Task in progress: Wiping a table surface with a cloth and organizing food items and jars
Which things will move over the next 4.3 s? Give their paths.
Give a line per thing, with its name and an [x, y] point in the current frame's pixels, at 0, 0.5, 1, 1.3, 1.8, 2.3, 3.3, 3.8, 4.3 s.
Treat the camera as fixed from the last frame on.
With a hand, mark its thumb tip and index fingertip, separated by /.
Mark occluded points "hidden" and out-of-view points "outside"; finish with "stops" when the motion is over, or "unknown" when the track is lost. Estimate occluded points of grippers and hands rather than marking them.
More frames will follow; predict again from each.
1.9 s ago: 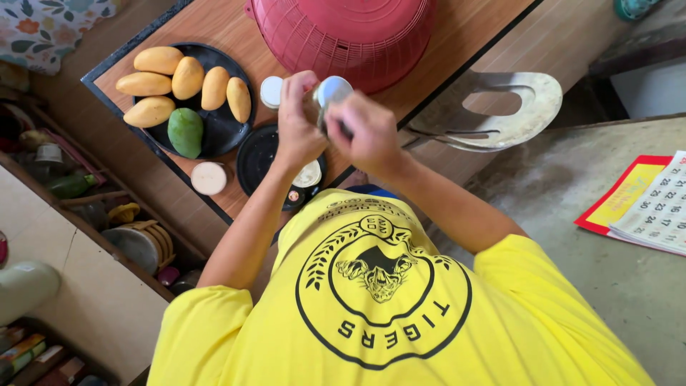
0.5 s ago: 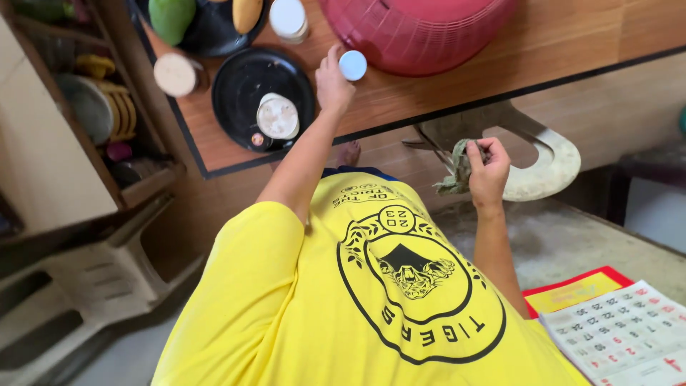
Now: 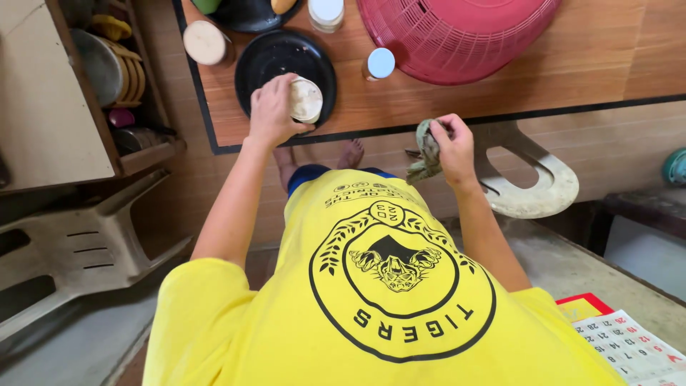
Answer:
grey-green cloth: [427, 150] [392, 142] [324, 63] [308, 11] [312, 39] [303, 98] [291, 73] [274, 116] [261, 125]
tall white plastic container: [302, 102] [317, 72] [300, 46] [285, 55] [298, 64] [298, 58] [287, 81] [288, 75] [280, 76]
left hand: [311, 130]/[294, 75] [333, 98]/[309, 44] [335, 90]/outside [337, 83]/[279, 6] [331, 100]/[301, 21] [328, 101]/[296, 32] [319, 114]/[278, 44] [325, 125]/[282, 51] [322, 152]/[269, 55]
right hand: [433, 122]/[435, 126] [406, 106]/[403, 110] [337, 54]/[354, 42] [305, 2]/[314, 1] [302, 34]/[315, 41] [291, 84]/[301, 92] [289, 62]/[299, 72] [267, 88]/[281, 110] [270, 117]/[270, 123]

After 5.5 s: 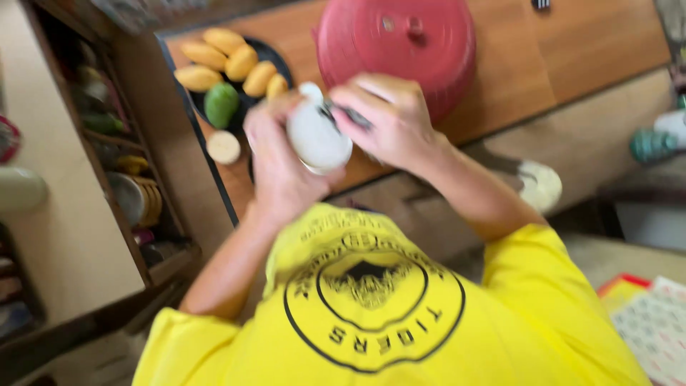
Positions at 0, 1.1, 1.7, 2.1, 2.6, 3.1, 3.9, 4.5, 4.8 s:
grey-green cloth: [343, 115] [352, 127] [353, 159] [345, 173] [359, 147] [346, 170] [376, 97] [377, 121] [367, 110]
tall white plastic container: [316, 134] [319, 141] [330, 126] [340, 129] [308, 128] [305, 107] [344, 120] [354, 134] [339, 136]
left hand: [336, 163]/[302, 109] [339, 167]/[309, 110] [358, 143]/[336, 103] [375, 155]/[346, 113] [362, 137]/[335, 116] [342, 131]/[320, 99] [366, 154]/[332, 88] [367, 161]/[325, 96] [362, 164]/[325, 99]
right hand: [337, 115]/[333, 111] [354, 127]/[362, 133] [359, 152]/[361, 158] [351, 168]/[359, 166] [341, 124]/[356, 130] [336, 155]/[348, 150] [382, 90]/[380, 108] [364, 81]/[365, 91] [348, 109]/[353, 108]

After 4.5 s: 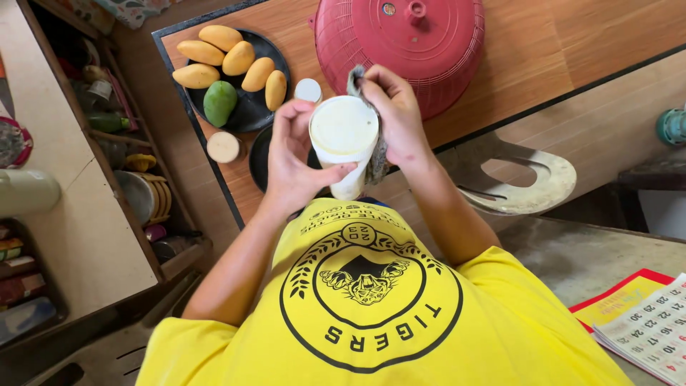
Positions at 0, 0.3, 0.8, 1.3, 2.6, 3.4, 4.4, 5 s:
grey-green cloth: [370, 123] [358, 114] [348, 92] [314, 152] [340, 92] [345, 116] [425, 193] [398, 198]
tall white plastic container: [344, 139] [329, 141] [307, 121] [282, 90] [295, 110] [289, 114] [334, 112] [337, 118]
left hand: [358, 168]/[313, 100] [354, 170]/[313, 104] [330, 132]/[290, 68] [303, 105]/[250, 47] [295, 88]/[251, 63] [306, 129]/[284, 85] [348, 127]/[320, 96] [280, 169]/[288, 154]
right hand: [355, 82]/[357, 92] [338, 113]/[343, 112] [341, 102]/[337, 105] [330, 138]/[325, 136] [323, 97]/[338, 88] [346, 129]/[334, 113] [429, 179]/[422, 183] [404, 179]/[400, 181]

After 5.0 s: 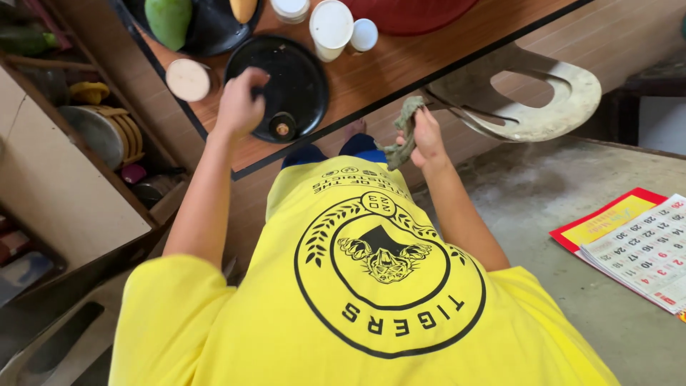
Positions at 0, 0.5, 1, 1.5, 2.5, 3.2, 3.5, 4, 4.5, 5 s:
grey-green cloth: [404, 131] [325, 112] [285, 97] [318, 80] [396, 148] [301, 76] [304, 75] [269, 91] [287, 65] [255, 99]
small glass jar with black lid: [282, 127] [279, 120] [258, 113] [263, 79] [365, 74] [358, 72] stops
small round black plate: [277, 89] [277, 89] [277, 89] [277, 89] [277, 89] [277, 89] [264, 82] [272, 84] [267, 79] [274, 90]
left hand: [263, 101]/[270, 81] [296, 130]/[286, 106] [294, 120]/[275, 105] [306, 85]/[300, 71] [379, 93]/[354, 55] [234, 123]/[225, 114] [236, 120]/[223, 98] [241, 120]/[229, 97] [242, 120]/[230, 103] [240, 121]/[229, 104]
right hand: [413, 107]/[408, 110] [326, 109]/[324, 103] [298, 97]/[306, 86] [322, 72]/[316, 61] [401, 127]/[399, 125] [297, 101]/[297, 81] [300, 98]/[310, 69] [241, 88]/[229, 66] [302, 82]/[291, 62] [268, 106]/[255, 94]

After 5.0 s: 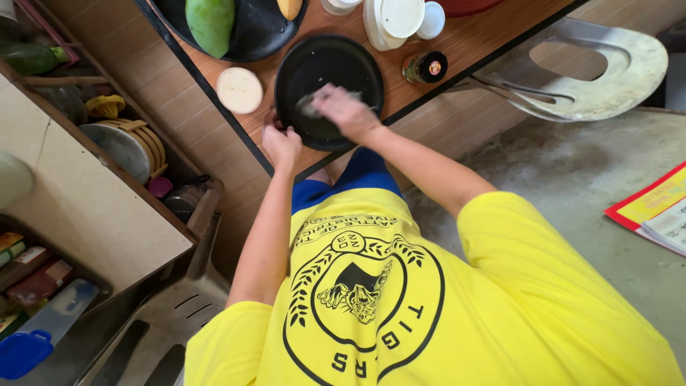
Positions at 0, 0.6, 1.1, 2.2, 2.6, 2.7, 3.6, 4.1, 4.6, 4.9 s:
grey-green cloth: [311, 105] [315, 116] [361, 160] [461, 189] [498, 181] [491, 179] [338, 148] [391, 101] [381, 79] [381, 79]
tall white plastic container: [393, 19] [393, 19] [393, 19] [393, 19] [393, 19] [393, 19] [393, 19] [393, 19] [376, 13] [371, 52]
small round black plate: [329, 92] [319, 132] [390, 134] [498, 237] [473, 277] [464, 263] [345, 145] [319, 110] [324, 104] [324, 104]
jar with peach lid: [240, 91] [240, 91] [240, 91] [240, 91] [240, 91] [240, 91] [240, 91] [240, 91] [239, 81] [255, 86]
left hand: [289, 128]/[275, 111] [302, 176]/[293, 152] [347, 186]/[340, 164] [429, 270]/[434, 250] [406, 306]/[430, 282] [407, 297]/[427, 265] [322, 183]/[315, 158] [285, 144]/[253, 128] [263, 95]/[225, 66] [279, 104]/[241, 72]
right hand: [325, 111]/[311, 99] [320, 135]/[321, 118] [371, 186]/[381, 184] [458, 269]/[466, 264] [510, 229]/[513, 230] [524, 224]/[519, 222] [342, 168]/[350, 169] [394, 100]/[400, 102] [374, 44]/outside [371, 88]/[373, 23]

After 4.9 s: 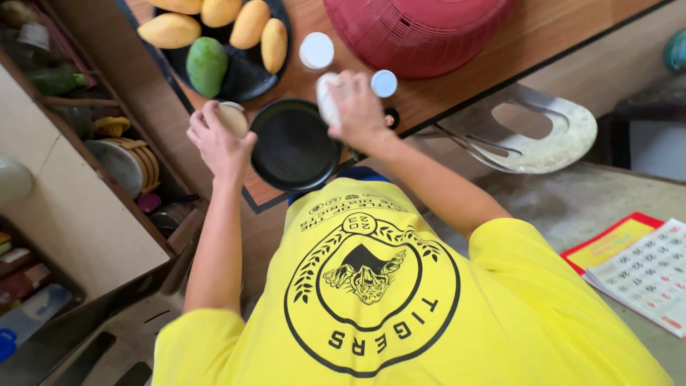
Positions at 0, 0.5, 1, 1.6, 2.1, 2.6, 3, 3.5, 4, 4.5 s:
glass jar with pale blue lid: [383, 85] [374, 80] [372, 84] [409, 77] [460, 148] [573, 211] [644, 230] outside outside outside
tall white plastic container: [331, 101] [315, 133] [315, 133] [315, 133] [315, 133] [315, 133] [315, 133] hidden hidden hidden
small glass jar with black lid: [390, 118] [390, 118] [390, 118] [390, 118] [390, 113] [390, 109] [535, 140] [670, 114] outside outside
jar with peach lid: [230, 120] [273, 150] [273, 150] [273, 150] [273, 150] [273, 150] [273, 150] hidden hidden hidden
small jar with white lid: [316, 51] [316, 51] [292, 87] [286, 121] [281, 120] [281, 120] [281, 120] hidden hidden hidden
left hand: [251, 136]/[219, 108] [294, 98]/[283, 57] [289, 97]/[298, 71] [286, 133]/[291, 96] [400, 137]/[401, 103] [401, 123]/[395, 102] [539, 149]/[553, 125] [675, 118]/outside outside outside
right hand: [330, 129]/[330, 79] [354, 99]/[367, 69] [367, 96]/[378, 68] [443, 79]/[441, 71] [499, 169]/[514, 153] [620, 239]/[639, 223] outside outside outside outside

